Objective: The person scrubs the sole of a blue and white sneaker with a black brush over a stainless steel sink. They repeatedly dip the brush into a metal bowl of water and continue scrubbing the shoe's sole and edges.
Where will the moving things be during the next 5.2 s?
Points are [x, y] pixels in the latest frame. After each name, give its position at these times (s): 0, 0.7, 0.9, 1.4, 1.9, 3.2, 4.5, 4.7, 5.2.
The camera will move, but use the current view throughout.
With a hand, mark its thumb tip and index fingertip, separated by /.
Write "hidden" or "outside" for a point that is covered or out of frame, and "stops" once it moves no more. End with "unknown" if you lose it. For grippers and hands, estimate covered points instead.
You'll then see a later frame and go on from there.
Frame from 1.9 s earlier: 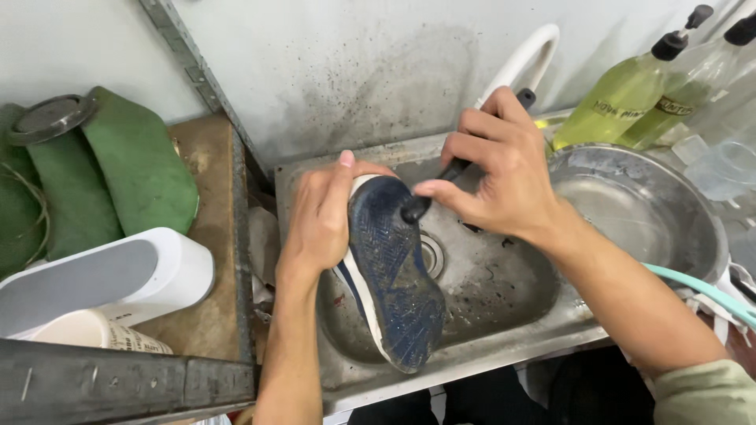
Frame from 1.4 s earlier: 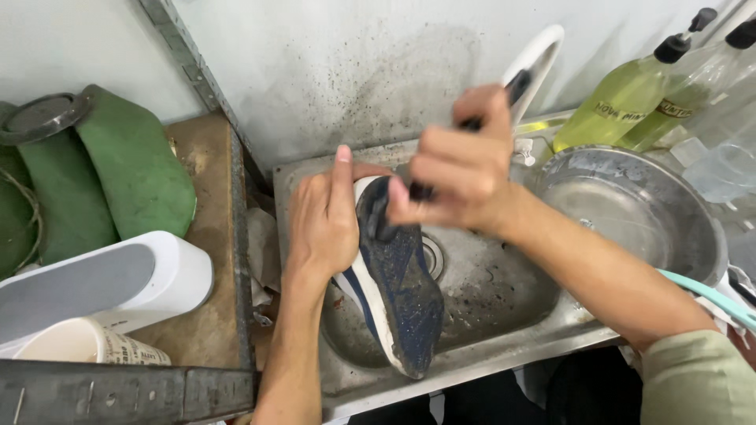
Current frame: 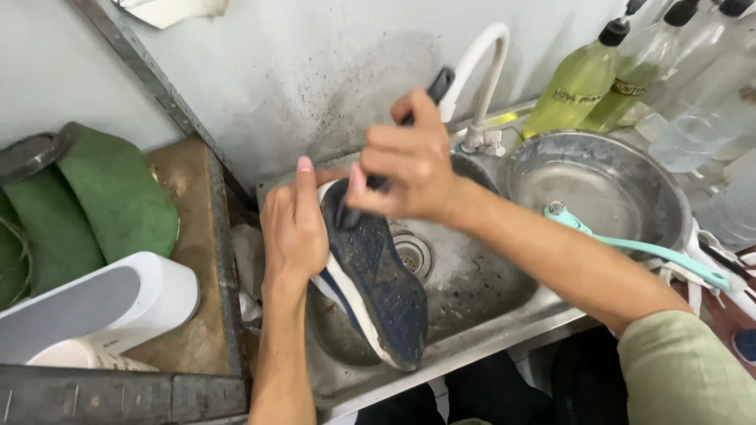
black scrubbing brush: [396, 149] [392, 185] [545, 119] [611, 138] [467, 121] [407, 132] [406, 120] [403, 152] [407, 183]
left hand: [296, 169]/[355, 178] [300, 165]/[354, 184] [300, 163]/[362, 193] [319, 155]/[383, 183] [316, 154]/[383, 195] [310, 154]/[364, 163] [306, 158]/[360, 177] [302, 157]/[362, 174] [298, 158]/[360, 176]
right hand: [353, 166]/[378, 179] [345, 203]/[381, 213] [508, 100]/[556, 137] [598, 146]/[594, 130] [419, 124]/[432, 116] [356, 149]/[374, 156] [362, 122]/[385, 135] [358, 162]/[381, 172] [360, 194]/[385, 210]

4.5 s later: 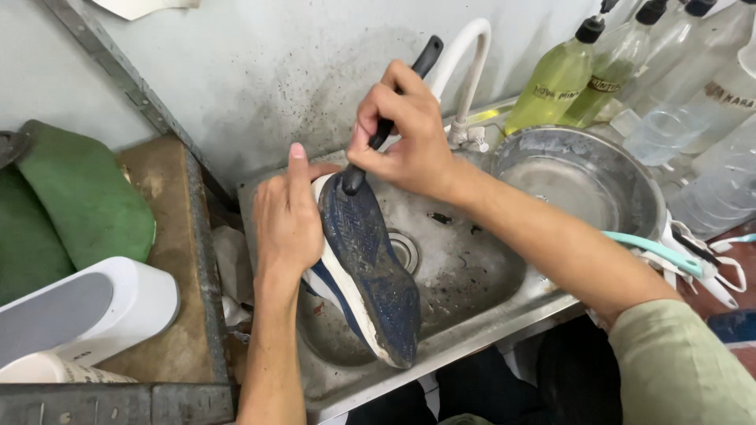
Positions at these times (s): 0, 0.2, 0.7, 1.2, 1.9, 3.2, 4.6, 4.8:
black scrubbing brush: [391, 116] [389, 148] [394, 179] [403, 135] [566, 138] [430, 132] [414, 171] [419, 159]
right hand: [347, 118]/[371, 131] [344, 159]/[367, 168] [347, 192]/[372, 207] [346, 160]/[372, 170] [525, 125]/[552, 141] [381, 173]/[373, 165] [367, 186]/[372, 186] [371, 168]/[372, 173]

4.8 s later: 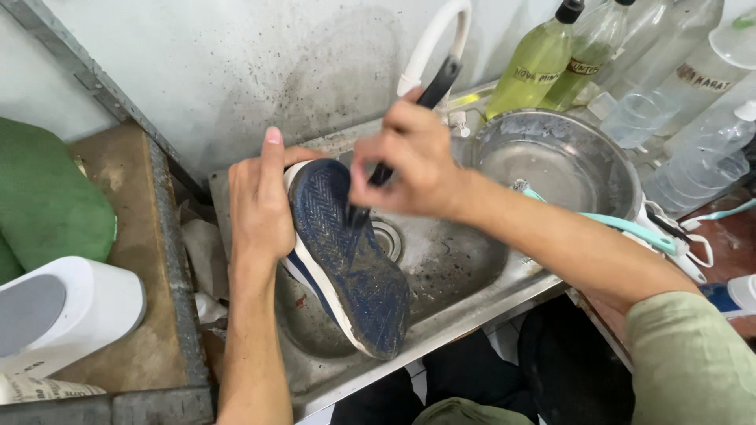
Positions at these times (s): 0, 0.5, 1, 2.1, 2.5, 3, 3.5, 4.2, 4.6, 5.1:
black scrubbing brush: [404, 144] [399, 97] [386, 143] [390, 163] [395, 110] [383, 123] [375, 173] [378, 134] [389, 100] [379, 184]
right hand: [354, 154]/[355, 159] [355, 111]/[359, 107] [343, 158]/[348, 159] [352, 181]/[357, 185] [357, 118]/[358, 118] [344, 143]/[348, 136] [337, 191]/[337, 197] [341, 153]/[343, 155] [350, 111]/[348, 115] [349, 195]/[349, 194]

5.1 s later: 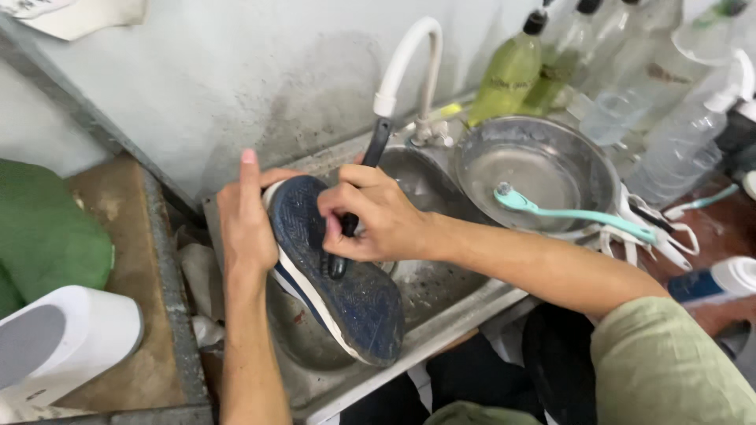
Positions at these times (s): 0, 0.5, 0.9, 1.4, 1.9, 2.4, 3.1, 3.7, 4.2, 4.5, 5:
blue and white sneaker: [334, 272] [333, 272] [332, 275] [326, 275] [327, 275] [326, 276] [326, 277] [322, 285] [324, 292] [328, 284] [326, 283]
black scrubbing brush: [358, 198] [581, 149] [544, 129] [380, 154] [397, 203] [402, 200] [398, 191] [567, 139] [571, 149] [520, 108] [366, 154]
left hand: [247, 154]/[308, 184] [244, 158]/[307, 188] [243, 167]/[312, 190] [238, 166]/[308, 190] [236, 164]/[309, 193] [235, 165]/[308, 194] [236, 167]/[310, 193] [238, 178]/[322, 204] [252, 189]/[339, 213] [252, 174]/[334, 202] [239, 166]/[320, 194]
right hand: [330, 211]/[329, 210] [576, 157]/[560, 148] [524, 136]/[518, 121] [337, 186]/[331, 175] [360, 240]/[354, 232] [362, 237]/[360, 226] [358, 227]/[355, 215] [553, 150]/[546, 136] [557, 160]/[546, 156] [468, 111]/[481, 93] [313, 173]/[322, 178]

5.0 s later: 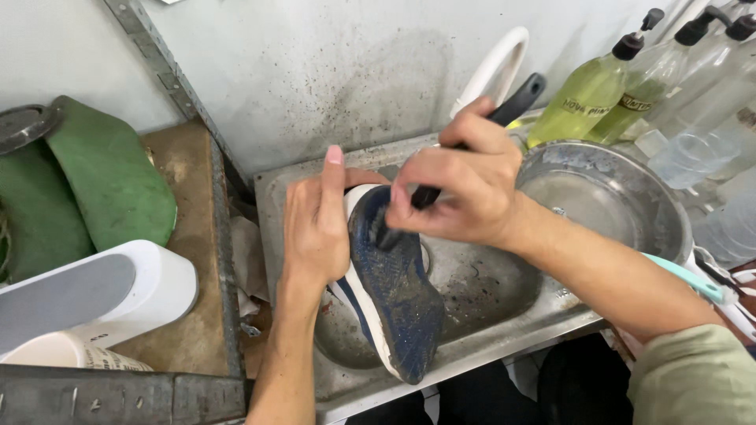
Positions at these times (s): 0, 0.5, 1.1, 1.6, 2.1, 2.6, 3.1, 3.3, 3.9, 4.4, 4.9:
black scrubbing brush: [456, 162] [439, 173] [413, 197] [418, 185] [409, 150] [410, 188] [408, 122] [407, 203] [444, 171] [443, 162] [438, 198]
left hand: [331, 153]/[393, 193] [336, 147]/[390, 169] [331, 145]/[386, 181] [326, 143]/[380, 175] [334, 146]/[385, 178] [332, 148]/[386, 181] [345, 149]/[390, 191] [332, 149]/[379, 185] [328, 148]/[379, 176] [331, 155]/[375, 176] [322, 154]/[367, 177]
right hand: [398, 172]/[406, 179] [383, 199]/[385, 210] [371, 263]/[366, 244] [369, 237]/[364, 228] [372, 192]/[362, 187] [367, 234]/[367, 229] [367, 157]/[361, 158] [369, 247]/[367, 246] [404, 176]/[409, 179] [407, 169]/[411, 168] [403, 203]/[406, 205]

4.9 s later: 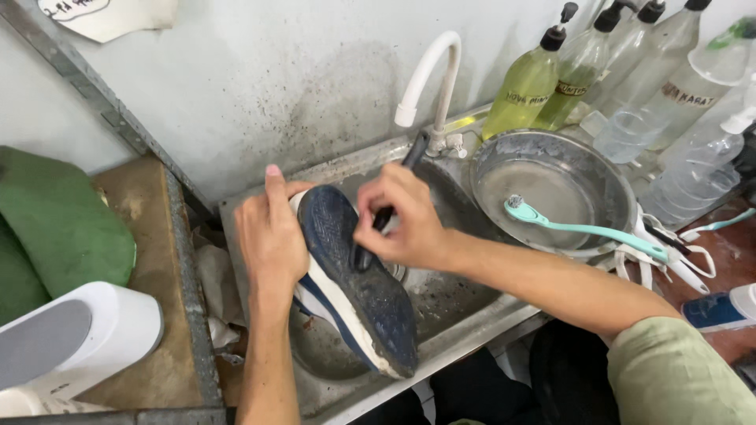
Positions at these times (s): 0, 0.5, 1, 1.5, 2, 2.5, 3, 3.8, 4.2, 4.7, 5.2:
black scrubbing brush: [390, 202] [404, 158] [389, 208] [385, 139] [382, 191] [451, 188] [565, 178] [390, 163] [390, 175] [382, 208] [392, 223]
left hand: [268, 174]/[319, 190] [275, 171]/[326, 185] [268, 169]/[325, 185] [276, 167]/[334, 187] [269, 172]/[330, 190] [275, 171]/[335, 193] [276, 168]/[332, 196] [268, 171]/[327, 192] [270, 169]/[327, 191] stops
right hand: [358, 211]/[360, 212] [373, 157]/[380, 163] [354, 222]/[356, 228] [351, 150]/[340, 150] [349, 209]/[339, 217] [414, 202]/[415, 196] [562, 185]/[544, 179] [346, 205]/[338, 192] [348, 217]/[339, 208] [359, 246]/[344, 249] [374, 258]/[355, 266]

